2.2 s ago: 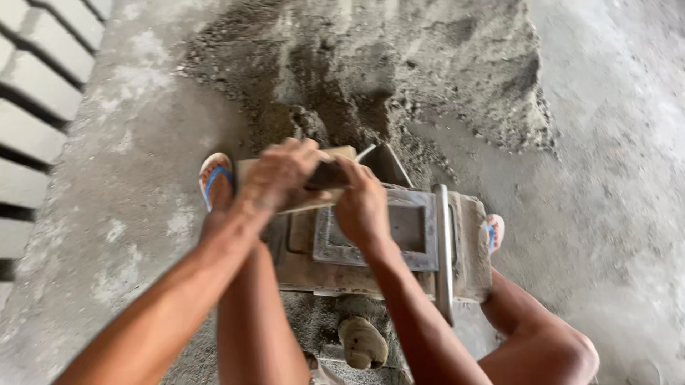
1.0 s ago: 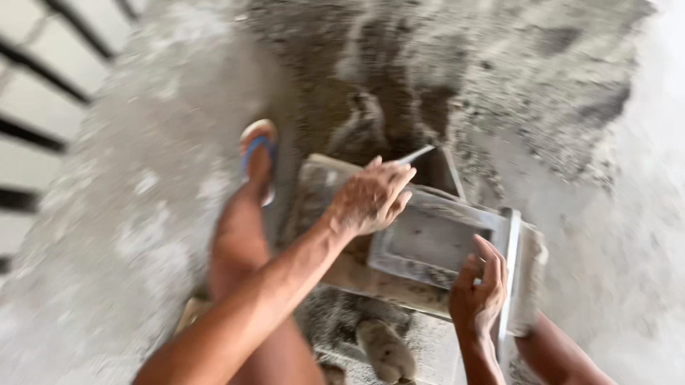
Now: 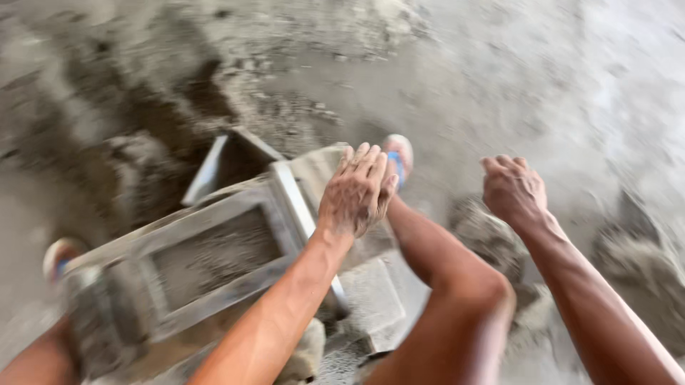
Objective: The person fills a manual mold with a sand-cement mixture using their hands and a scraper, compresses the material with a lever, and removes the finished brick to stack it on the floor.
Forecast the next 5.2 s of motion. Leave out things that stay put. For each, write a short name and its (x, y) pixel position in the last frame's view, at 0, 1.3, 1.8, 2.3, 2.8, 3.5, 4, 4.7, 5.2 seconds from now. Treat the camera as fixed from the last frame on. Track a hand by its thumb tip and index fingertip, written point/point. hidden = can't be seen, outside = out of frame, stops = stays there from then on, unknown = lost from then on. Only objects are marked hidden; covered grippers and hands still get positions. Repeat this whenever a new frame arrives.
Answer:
flat metal scraper: hidden (542, 332) (539, 242) (111, 334) (48, 324) (146, 280) (119, 205) (58, 306) (165, 274)
left hand: (399, 188)/(383, 162) (598, 281)/(571, 265) (385, 223)/(380, 193) (90, 302)/(97, 263) outside (91, 291)/(88, 258) (71, 289)/(74, 253) outside (85, 302)/(79, 267)
right hand: (487, 185)/(483, 175) (518, 342)/(525, 345) (506, 266)/(530, 254) (185, 325)/(223, 288) (163, 287)/(172, 258) (209, 256)/(240, 206) (196, 200)/(208, 186) (142, 290)/(170, 271) (221, 268)/(244, 228)

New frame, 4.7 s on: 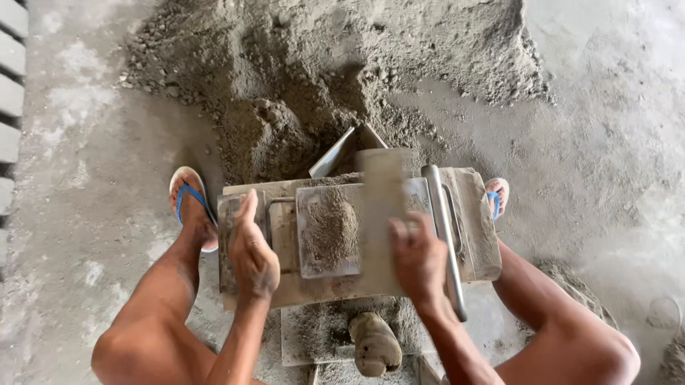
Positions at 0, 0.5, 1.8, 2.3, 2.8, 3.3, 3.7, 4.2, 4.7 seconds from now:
metal press plate with grip: (230, 241) (230, 241) (230, 241) (230, 241) (230, 241) (230, 241) (230, 241) (230, 241) (233, 226)
flat metal scraper: (383, 219) (408, 228) (423, 230) (362, 230) outside (633, 371) (626, 325) stops
left hand: (256, 230)/(260, 198) (329, 225)/(327, 198) (336, 223)/(327, 197) (337, 200)/(364, 177) outside (617, 256)/(595, 263) (481, 156)/(476, 160) (351, 165)/(353, 182) (249, 222)/(220, 234)
right hand: (380, 232)/(394, 225) (415, 238)/(435, 213) (429, 251)/(432, 241) (380, 251)/(375, 236) outside (620, 336)/(629, 322) (468, 257)/(465, 229) (365, 167)/(377, 176) (335, 235)/(326, 216)

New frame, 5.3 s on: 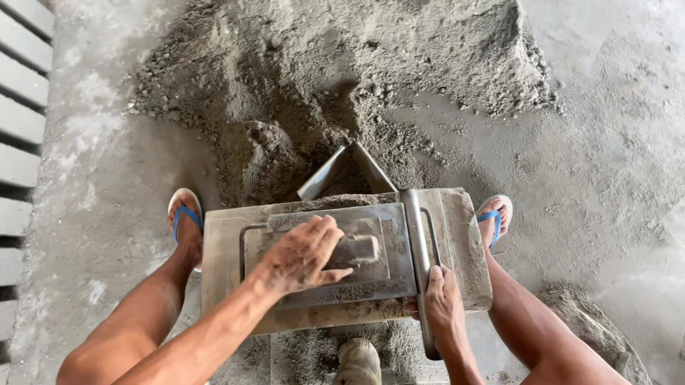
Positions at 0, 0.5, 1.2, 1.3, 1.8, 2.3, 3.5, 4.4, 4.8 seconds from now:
metal press plate with grip: (337, 251) (350, 247) (346, 248) (338, 249) (328, 250) (333, 249) (333, 249) (332, 252) (335, 258)
steel rod: (422, 269) (420, 267) (419, 258) (393, 270) (357, 274) (351, 305) (368, 297) (353, 304) (357, 292)
left hand: (349, 282)/(335, 247) (370, 279)/(354, 240) (373, 276)/(358, 225) (354, 289)/(336, 228) (323, 299)/(307, 234) stops
right hand: (439, 275)/(430, 277) (441, 269)/(434, 269) (408, 254)/(422, 223) (381, 267)/(381, 259) (347, 286)/(340, 284) (369, 277)/(360, 292) (359, 284)/(359, 300) (336, 280)/(338, 300) (347, 284)/(350, 301)

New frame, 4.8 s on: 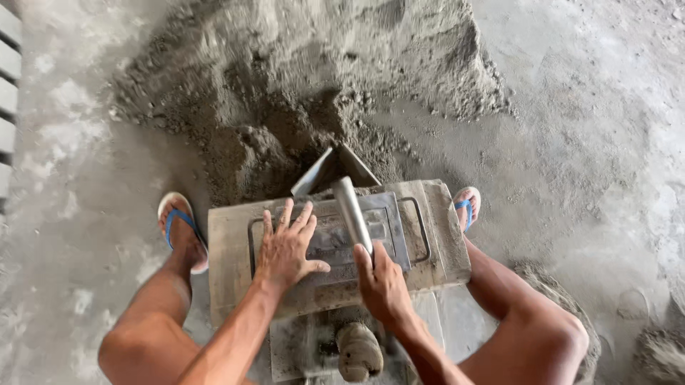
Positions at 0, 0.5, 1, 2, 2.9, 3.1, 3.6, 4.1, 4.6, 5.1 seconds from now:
metal brick mold with handles: (340, 241) (340, 241) (340, 241) (376, 379) (354, 320) stops
metal press plate with grip: (338, 237) (343, 235) (343, 235) (377, 381) (373, 376) (379, 363) (378, 361) (247, 263) (226, 251) (232, 256)
steel rod: (367, 259) (428, 262) (444, 224) stops
left hand: (331, 274)/(313, 216) (295, 214)/(277, 199) (264, 206)/(262, 215) (287, 338)/(288, 363) (307, 335)/(309, 344) outside/(379, 356) outside/(390, 361) (263, 265)/(233, 264) (235, 248)/(209, 253) (281, 308)/(298, 315)
right hand: (360, 252)/(361, 268) (424, 238)/(414, 257) (439, 224)/(452, 223) (462, 312)/(453, 331) (455, 330)/(443, 326) (449, 381)/(444, 350) outside/(440, 360) (316, 307)/(295, 299) (251, 227)/(239, 206) (455, 313)/(447, 302)

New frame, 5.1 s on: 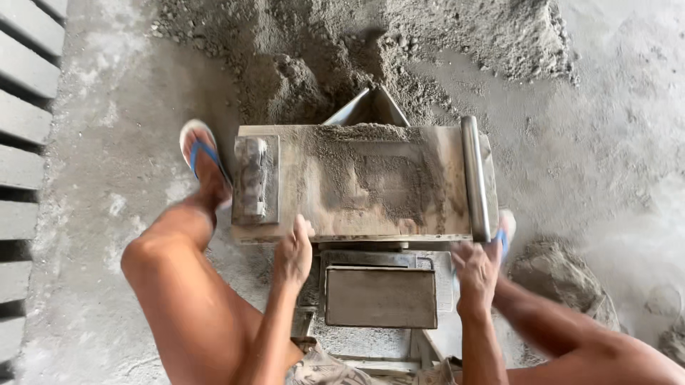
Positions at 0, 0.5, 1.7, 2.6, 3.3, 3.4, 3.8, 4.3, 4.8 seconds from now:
left hand: (300, 221)/(316, 236) (312, 249)/(341, 263) unknown
right hand: (476, 257)/(468, 248) (439, 272)/(425, 273) unknown

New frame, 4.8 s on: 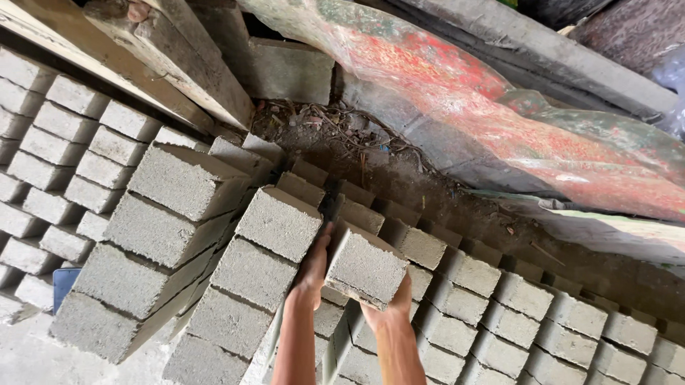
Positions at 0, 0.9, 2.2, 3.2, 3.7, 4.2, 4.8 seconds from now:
gray cement brick: (366, 265) outside hidden hidden hidden hidden hidden
left hand: (328, 230)/(328, 242) outside outside outside outside outside outside
right hand: (387, 262)/(378, 255) outside outside outside outside outside outside

